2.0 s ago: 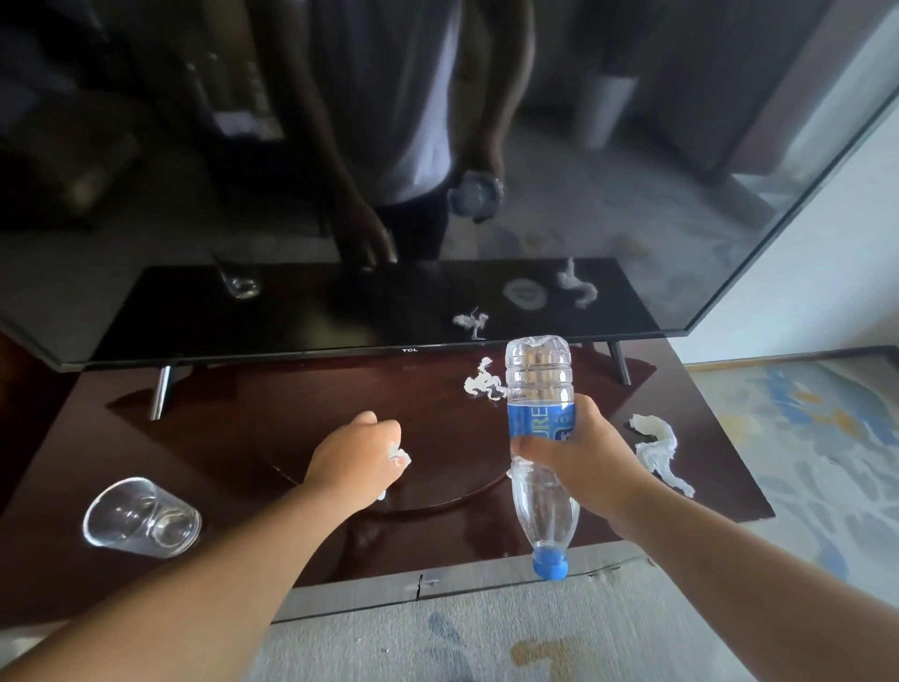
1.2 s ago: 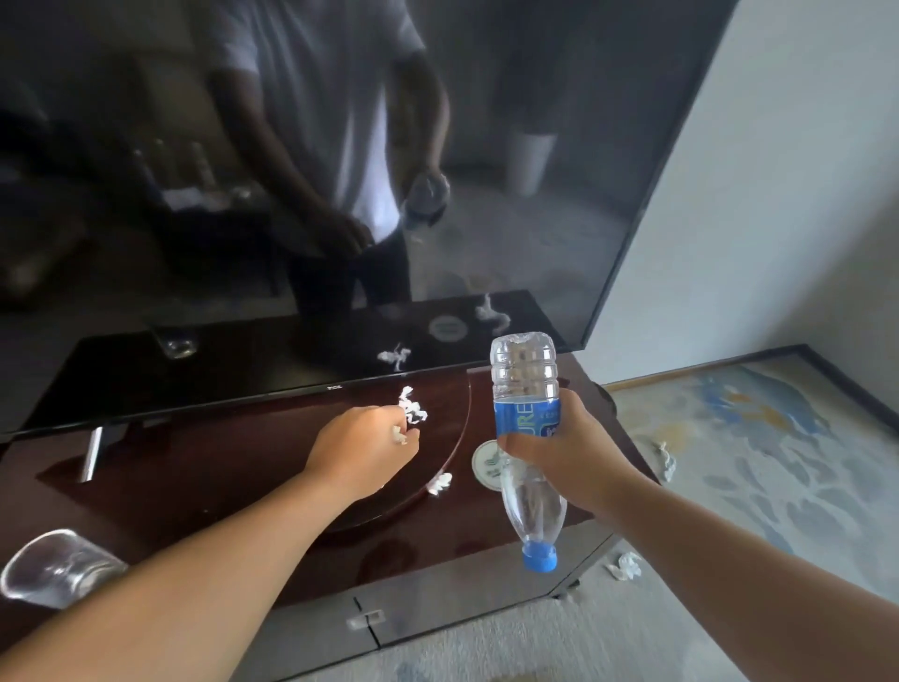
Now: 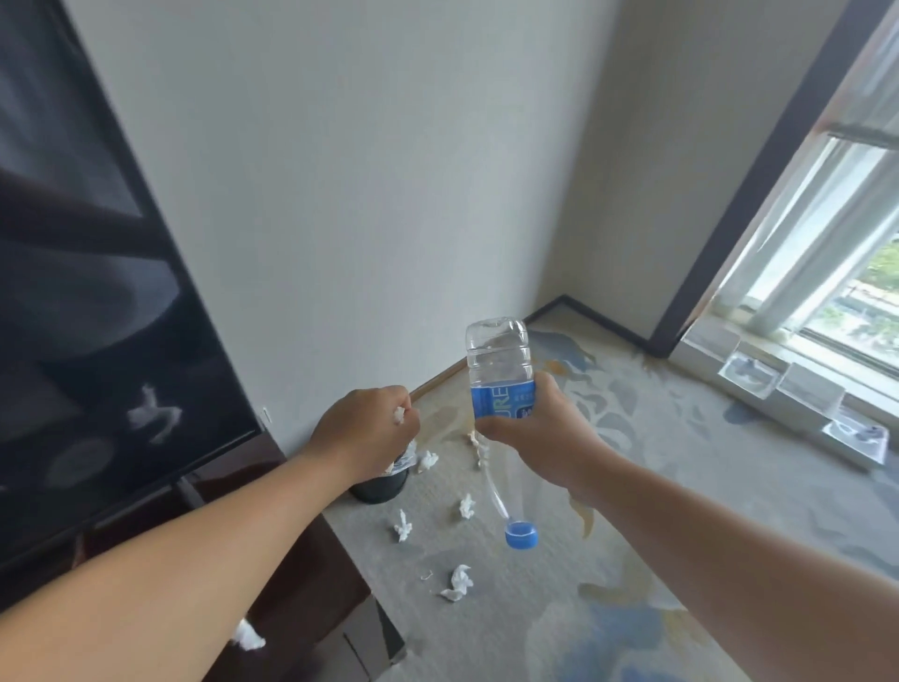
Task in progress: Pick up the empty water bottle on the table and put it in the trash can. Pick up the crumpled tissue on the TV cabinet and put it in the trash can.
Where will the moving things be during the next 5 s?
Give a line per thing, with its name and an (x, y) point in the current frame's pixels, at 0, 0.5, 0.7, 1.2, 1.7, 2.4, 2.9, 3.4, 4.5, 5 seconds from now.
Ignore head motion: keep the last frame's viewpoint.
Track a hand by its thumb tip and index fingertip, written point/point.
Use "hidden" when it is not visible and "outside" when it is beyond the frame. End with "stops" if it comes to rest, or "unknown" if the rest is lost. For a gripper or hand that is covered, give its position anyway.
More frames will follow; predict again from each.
clear water bottle with blue label: (506, 426) (529, 354) (524, 336) (454, 332) (418, 343) (384, 415) (370, 449) (370, 449) (370, 449) hidden
crumpled white tissue: (400, 416) (465, 344) (469, 332) (406, 340) (388, 338) (371, 424) hidden hidden hidden hidden
left hand: (407, 406)/(397, 428) (471, 332)/(470, 345) (475, 323)/(473, 331) (392, 313)/(397, 320) (369, 324)/(369, 326) (357, 412)/(356, 418) (359, 422)/(352, 425) (362, 354)/(353, 357) (258, 393)/(236, 402) (127, 554)/(102, 578)
right hand: (478, 417)/(505, 391) (533, 327)/(542, 312) (534, 305)/(539, 292) (450, 300)/(453, 287) (417, 311)/(413, 301) (384, 405)/(382, 391) (389, 418)/(383, 399) (385, 340)/(374, 334) (335, 352)/(310, 345) (252, 424)/(220, 424)

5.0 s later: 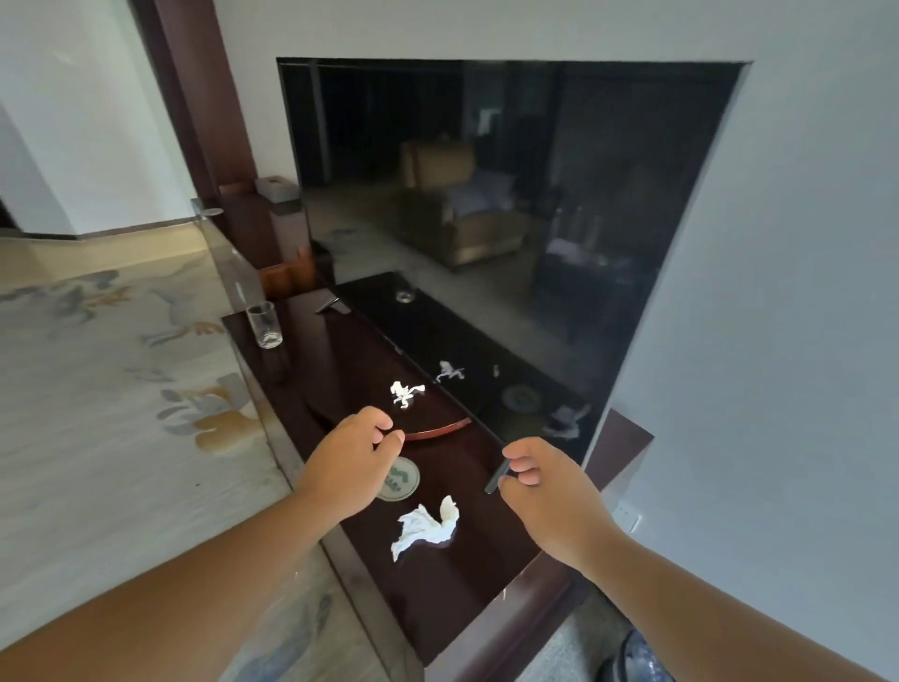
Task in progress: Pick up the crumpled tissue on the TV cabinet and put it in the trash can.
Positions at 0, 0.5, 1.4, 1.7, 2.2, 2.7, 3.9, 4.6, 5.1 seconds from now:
ragged crumpled white tissue: (406, 394) (406, 394) (406, 394) (403, 400) (384, 398) (357, 425) hidden hidden (360, 453)
small white tissue wad: (362, 439) (362, 439) (362, 439) (362, 439) (362, 439) (362, 439) (362, 439) (359, 438) (364, 458)
large crumpled white tissue: (426, 529) (426, 529) (426, 529) (426, 529) (426, 529) (426, 529) (397, 492) stops
left hand: (399, 427)/(393, 423) (350, 394)/(348, 390) (406, 393)/(417, 378) (403, 401)/(407, 396) (378, 399)/(394, 401) (355, 418)/(362, 426) (336, 449)/(357, 441) (342, 457)/(366, 437) (355, 453)/(354, 454)
right hand: (504, 469)/(500, 446) (425, 426)/(426, 408) (430, 428)/(439, 417) (432, 436)/(440, 426) (429, 458)/(442, 448) (390, 509)/(433, 478) (417, 483)/(401, 476) (416, 487)/(401, 484) (417, 484)/(404, 478)

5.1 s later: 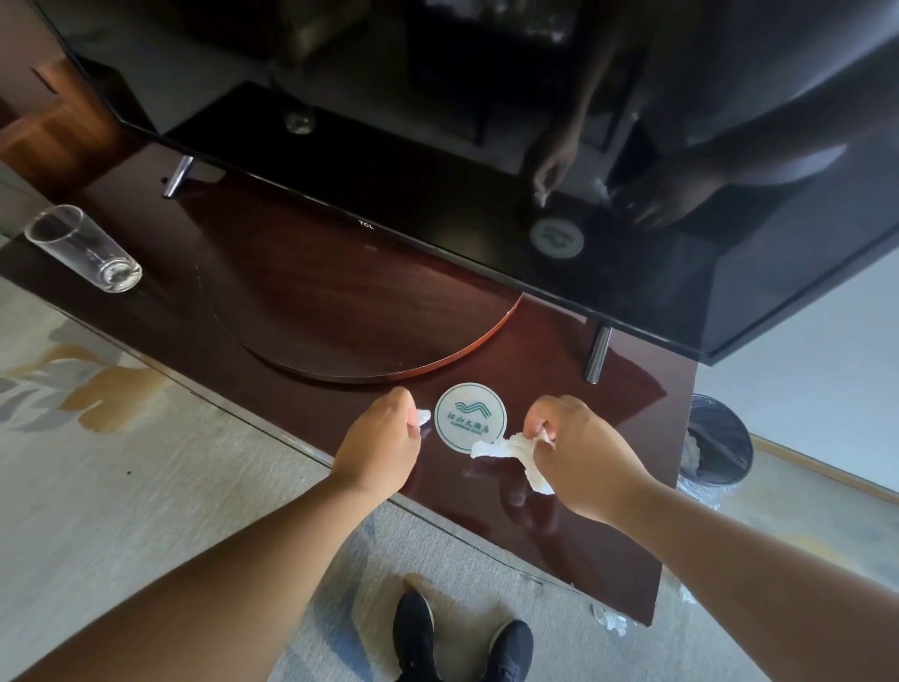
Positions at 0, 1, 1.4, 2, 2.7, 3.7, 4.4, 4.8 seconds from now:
ragged crumpled white tissue: (421, 418) (436, 391) hidden hidden outside outside (725, 461) hidden
small white tissue wad: (423, 416) (436, 388) hidden hidden outside outside (716, 455) hidden
large crumpled white tissue: (517, 453) (570, 445) (671, 505) outside outside outside (745, 465) hidden
left hand: (406, 416)/(408, 420) (432, 388)/(450, 388) (565, 413)/(509, 445) outside outside outside (723, 460)/(714, 448) (715, 478)/(705, 463)
right hand: (547, 434)/(526, 434) (571, 420)/(559, 407) (681, 481)/(655, 456) outside outside outside (759, 460)/(747, 441) (757, 485)/(747, 471)

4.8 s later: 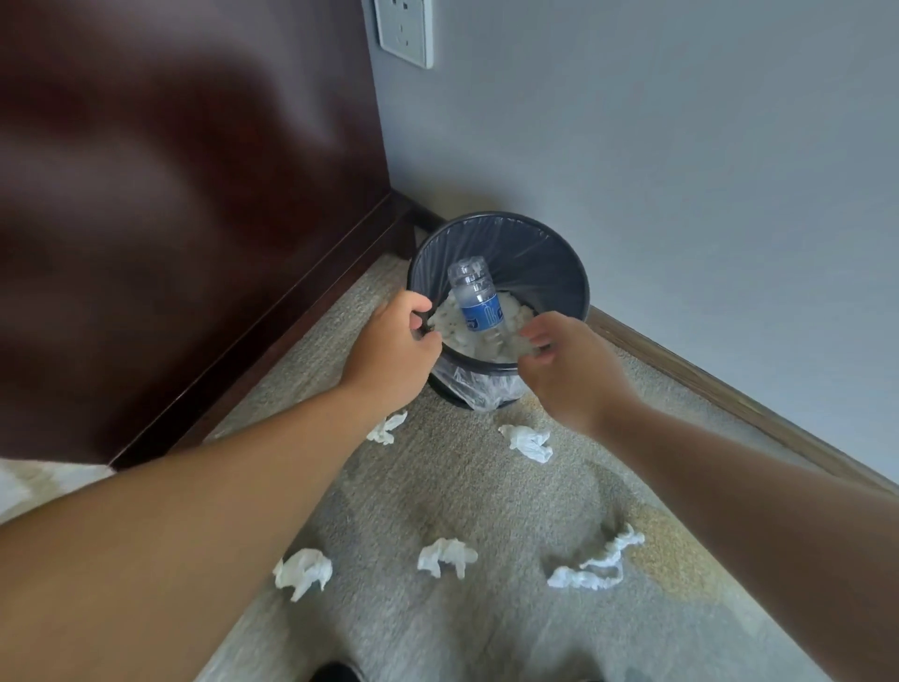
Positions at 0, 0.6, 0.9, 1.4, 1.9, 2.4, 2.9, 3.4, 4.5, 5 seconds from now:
curled white tissue wad: (303, 572) (303, 572) (303, 572) (303, 572) (303, 572) (316, 564) (342, 563) (419, 542) (477, 556) (486, 572)
crumpled white tissue: (447, 557) (447, 557) (447, 557) (447, 557) (447, 557) (447, 557) (447, 557) (447, 557) (480, 564) (489, 581)
left hand: (435, 328)/(430, 299) (363, 529)/(359, 468) outside/(325, 612) (297, 635)/(288, 592) (315, 582)/(305, 551) (326, 575)/(317, 555) (332, 565)/(339, 565) (399, 547)/(412, 549) (480, 562)/(462, 578) (488, 579)/(472, 594)
right hand: (520, 354)/(517, 328) (649, 551)/(628, 490) (677, 677)/(646, 604) (479, 629)/(473, 596) (443, 574)/(439, 553) (441, 568)/(435, 547) (464, 571)/(461, 549) (506, 577)/(505, 551) (576, 577)/(575, 551) (568, 581)/(598, 525)

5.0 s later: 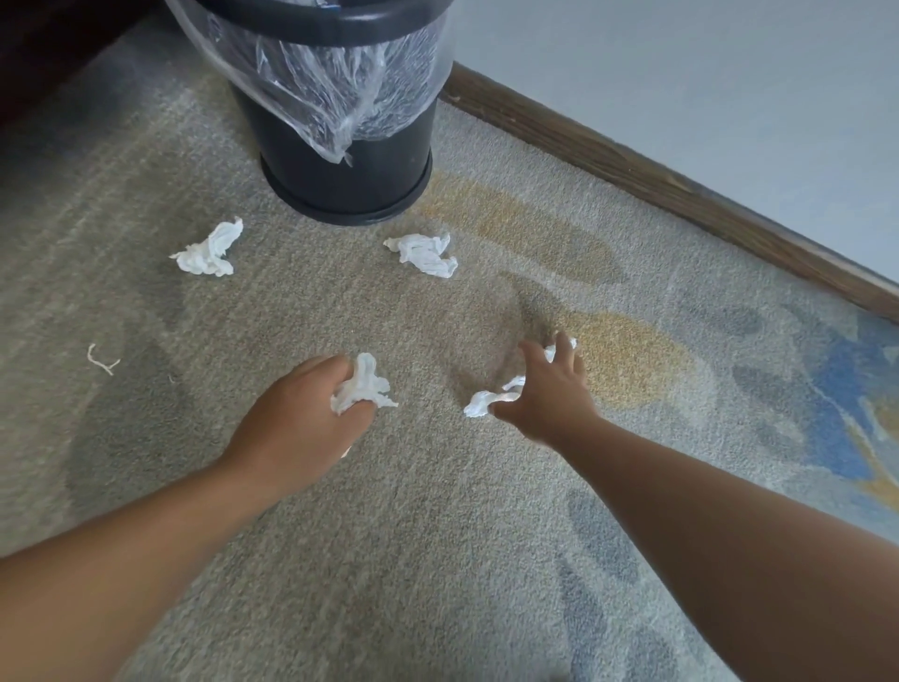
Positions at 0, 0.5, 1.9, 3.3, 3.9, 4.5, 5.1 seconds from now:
curled white tissue wad: (362, 384) (339, 392) outside (202, 180) (164, 205) (15, 243) (56, 343)
crumpled white tissue: (367, 392) (351, 400) (113, 130) (237, 238) (206, 258) (79, 288) (109, 374)
long twisted white tissue: (514, 387) (484, 391) hidden hidden hidden (205, 194) (197, 237)
crumpled white tissue: (423, 253) (423, 253) (423, 253) (423, 253) (385, 252) (241, 221) (233, 258)
left hand: (367, 393)/(340, 411) (352, 404)/(323, 419) (118, 78)/(34, 137) (243, 218)/(231, 246) (212, 240)/(208, 264) (82, 280)/(82, 266) (106, 368)/(93, 351)
right hand: (490, 407)/(522, 338) (509, 382)/(495, 382) (361, 103)/(360, 142) (413, 243)/(404, 217) (401, 248)/(391, 240) (217, 232)/(238, 237) (231, 269)/(214, 265)

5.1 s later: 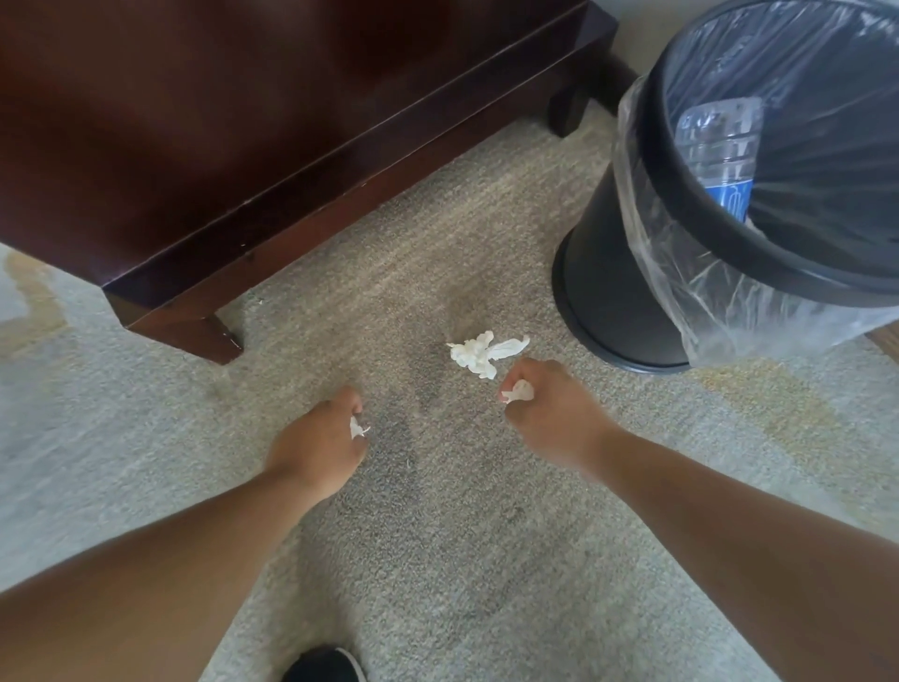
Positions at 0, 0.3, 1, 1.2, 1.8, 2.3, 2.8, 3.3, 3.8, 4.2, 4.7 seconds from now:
curled white tissue wad: (355, 426) (362, 418) (358, 399) (356, 437) (439, 384) (469, 401) (506, 422) (551, 447) (748, 329) outside (777, 218)
crumpled white tissue: (355, 426) (362, 418) (358, 399) (356, 437) (439, 384) hidden hidden hidden (761, 308) outside (777, 218)
long twisted white tissue: (518, 392) (525, 395) (547, 408) (555, 410) (599, 404) (635, 410) (653, 416) (683, 422) outside outside outside
crumpled white tissue: (518, 392) (525, 395) (549, 409) (557, 411) (604, 407) (643, 412) (663, 418) (704, 428) outside outside outside
crumpled white tissue: (485, 353) (485, 353) (485, 353) (485, 353) (485, 353) (485, 353) (508, 368) (581, 385) (789, 276) outside (786, 214)
left hand: (361, 429)/(357, 410) (361, 414)/(361, 412) (371, 405)/(378, 394) (370, 413)/(375, 425) (456, 377)/(468, 379) (476, 370)/(506, 324) (499, 380)/(495, 364) (616, 391)/(560, 409) (796, 209)/(863, 238) outside outside/(850, 66)
right hand: (512, 402)/(499, 393) (517, 405)/(504, 398) (533, 418)/(527, 417) (542, 420)/(535, 415) (564, 396)/(575, 413) (632, 410)/(605, 404) (644, 416)/(619, 410) (670, 425)/(652, 407) outside/(897, 263) outside outside

